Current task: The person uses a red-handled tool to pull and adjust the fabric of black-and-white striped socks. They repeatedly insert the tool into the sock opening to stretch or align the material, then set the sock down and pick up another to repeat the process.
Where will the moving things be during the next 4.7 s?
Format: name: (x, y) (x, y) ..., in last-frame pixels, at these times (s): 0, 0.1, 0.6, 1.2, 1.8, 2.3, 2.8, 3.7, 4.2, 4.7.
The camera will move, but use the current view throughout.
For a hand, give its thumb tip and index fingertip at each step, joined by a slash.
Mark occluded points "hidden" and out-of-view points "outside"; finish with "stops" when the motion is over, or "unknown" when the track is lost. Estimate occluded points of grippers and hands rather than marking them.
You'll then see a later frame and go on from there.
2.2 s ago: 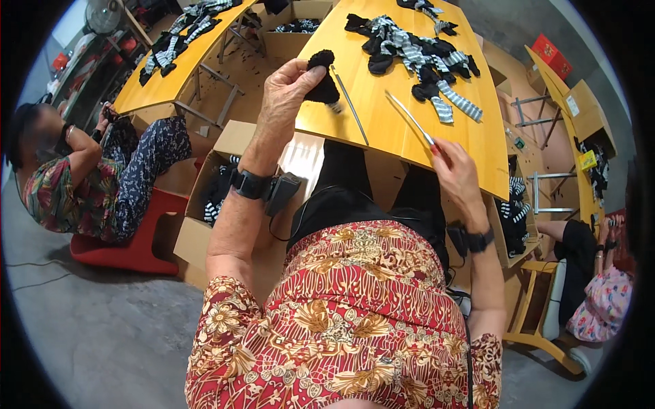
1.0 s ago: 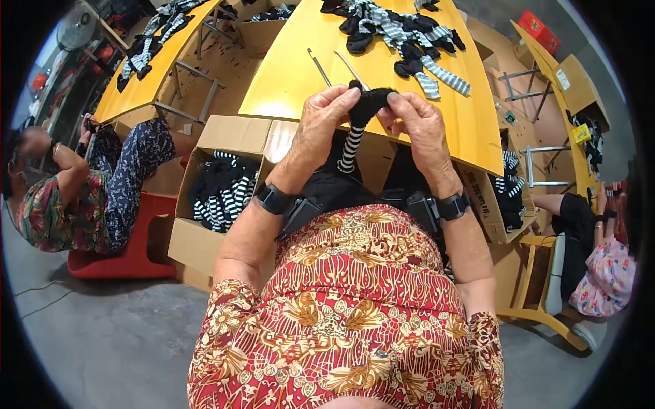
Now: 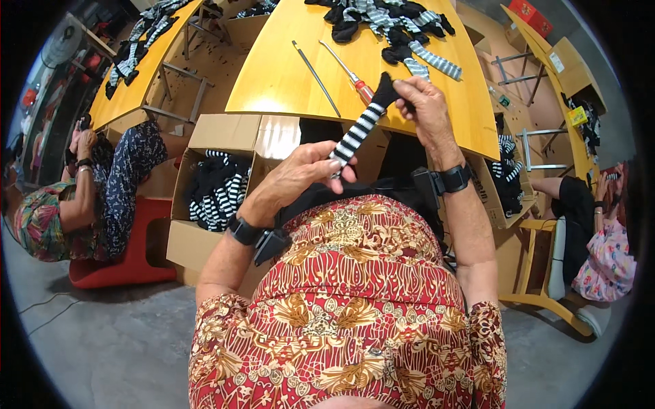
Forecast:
black-and-white striped sock: (367, 121) (353, 125) (189, 164) hidden hidden hidden hidden hidden hidden hidden
black-and-white striped sock: (410, 63) (410, 63) (412, 63) (445, 73) (375, 73) (371, 109) (369, 105) (370, 105) (371, 107) (380, 120)
left hand: (343, 162)/(353, 162) (326, 164)/(340, 157) (196, 174)/(196, 165) (224, 148)/(226, 140) (365, 129)/(371, 129) (362, 143)/(370, 142) (366, 139)/(366, 135) (360, 132)/(360, 134) (366, 138)/(364, 134) (379, 123)/(373, 120)
right hand: (398, 83)/(397, 90) (383, 96)/(380, 103) (426, 79)/(423, 70) (463, 83)/(457, 80) (379, 106)/(379, 94) (369, 156)/(373, 142) (376, 140)/(381, 133) (385, 132)/(384, 131) (384, 129)/(383, 125) (383, 123)/(382, 122)

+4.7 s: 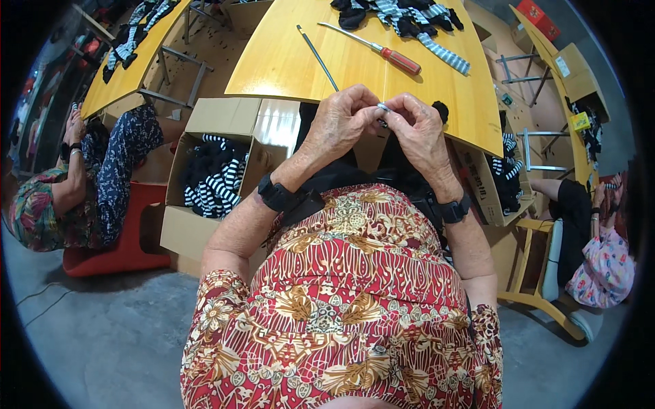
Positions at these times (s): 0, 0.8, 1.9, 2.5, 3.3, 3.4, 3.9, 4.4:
black-and-white striped sock: (387, 108) (401, 103) (407, 104) (404, 100) (407, 93) (407, 93) (403, 93) (408, 98)
left hand: (385, 111)/(379, 108) (388, 112)/(390, 112) (396, 93)/(391, 98) (395, 89)/(388, 96) (407, 107)/(402, 86) (408, 108)/(401, 86) (388, 96)/(386, 85) (396, 100)/(401, 92)
right hand: (389, 112)/(388, 111) (404, 114)/(412, 116) (418, 99)/(416, 99) (422, 97)/(419, 96) (422, 95)/(421, 92) (420, 92)/(419, 89) (411, 100)/(411, 96) (421, 96)/(420, 94)

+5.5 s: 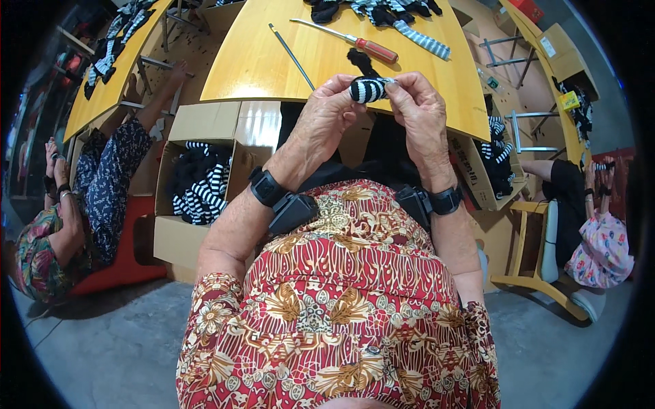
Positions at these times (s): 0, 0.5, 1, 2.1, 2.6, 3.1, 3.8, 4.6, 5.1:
black-and-white striped sock: (367, 88) (374, 98) (372, 102) (364, 99) (379, 108) (371, 110) (391, 156) (380, 179) (354, 56)
left hand: (358, 88)/(360, 82) (361, 96)/(371, 84) (362, 97)/(363, 90) (353, 97)/(354, 88) (361, 96)/(364, 95) (354, 95)/(360, 89) (381, 165)/(403, 123) (376, 201)/(382, 74) (312, 58)/(337, 34)
right hand: (389, 85)/(391, 86) (394, 91)/(394, 91) (386, 97)/(383, 92) (382, 86)/(380, 86) (379, 78)/(377, 81) (371, 76)/(374, 82) (356, 83)/(361, 82) (355, 113)/(354, 113) (381, 71)/(385, 60)

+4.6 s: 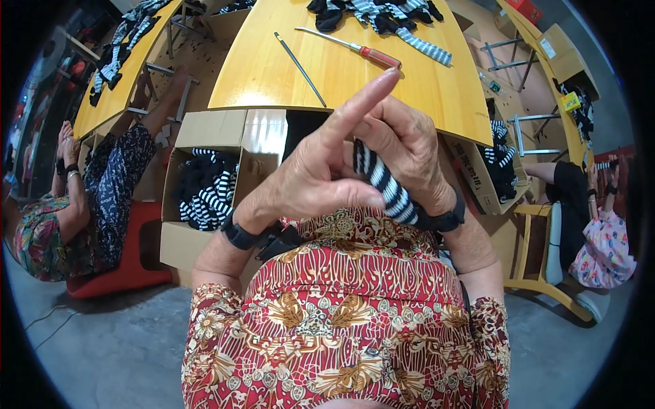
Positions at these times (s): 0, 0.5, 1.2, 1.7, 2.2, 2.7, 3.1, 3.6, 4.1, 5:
black-and-white striped sock: (384, 184) (357, 64) (368, 61) (356, 74) (324, 108) (293, 79) (273, 72) (292, 64) (300, 42) outside
red-handled screwdriver: (355, 47) (355, 47) (355, 47) (355, 47) (355, 47) (363, 55) (377, 135) (366, 124) (361, 114) (365, 83)
left hand: (380, 205)/(384, 82) (316, 66)/(340, 42) (334, 79)/(335, 48) (324, 80)/(342, 60) (315, 73)/(334, 67) (275, 57)/(286, 51) (244, 58)/(263, 54) (260, 42)/(278, 38) (276, 18)/(291, 14) outside
right hand: (358, 120)/(358, 120) (383, 78)/(387, 67) (339, 114)/(337, 105) (370, 68)/(365, 58) (328, 102)/(331, 98) (374, 74)/(373, 64) (416, 170)/(407, 139) (400, 159)/(393, 128) (387, 154)/(376, 115) (385, 127)/(378, 87)

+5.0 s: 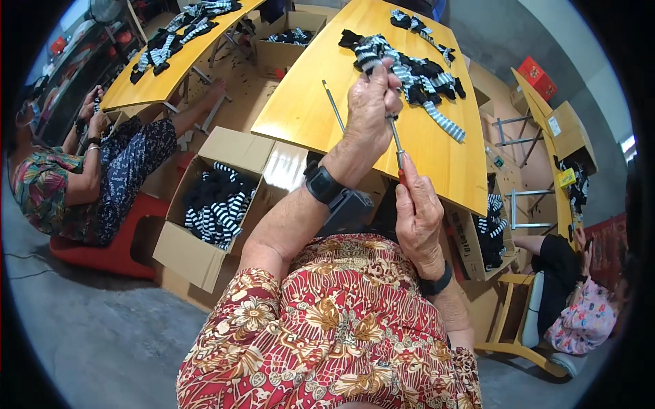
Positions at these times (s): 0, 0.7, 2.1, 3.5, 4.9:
black-and-white striped sock: (376, 65) (362, 80) (360, 99) (373, 118) (376, 113)
red-handled screwdriver: (399, 150) (390, 143) (392, 152) (403, 168) (406, 165)
left hand: (378, 64)/(392, 62) (376, 82)/(395, 81) (340, 54)/(363, 50) (331, 66)/(354, 64) (344, 74)/(348, 75)
right hand: (406, 188)/(409, 156) (404, 183)/(404, 150) (406, 191)/(406, 164) (410, 189)/(411, 163) (419, 196)/(421, 169)

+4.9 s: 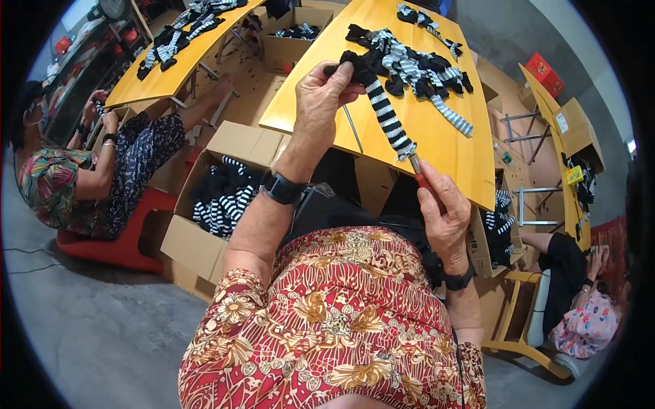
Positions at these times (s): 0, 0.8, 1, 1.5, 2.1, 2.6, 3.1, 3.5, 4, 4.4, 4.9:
black-and-white striped sock: (382, 105) (384, 108) (384, 110) (393, 110) (396, 107) (393, 104) (391, 108) (373, 112) (374, 109) (372, 117) (389, 122)
red-handled screwdriver: (411, 155) (410, 158) (414, 162) (417, 163) (426, 164) (423, 160) (414, 161) (408, 159) (410, 159) (411, 166) (421, 174)
left hand: (349, 67)/(354, 68) (358, 71)/(370, 70) (356, 67)/(372, 65) (364, 75)/(378, 72) (366, 65)/(377, 58) (359, 63)/(375, 59) (367, 83)/(375, 85) (340, 71)/(357, 71) (343, 71)/(346, 69) (343, 73)/(351, 70) (352, 80)/(362, 77)
right hand: (426, 188)/(427, 161) (422, 191)/(422, 164) (429, 194)/(428, 169) (426, 188)/(429, 163) (435, 188)/(437, 165) (434, 191)/(436, 167) (421, 185)/(424, 162) (424, 193)/(423, 169) (425, 193)/(424, 169) stops

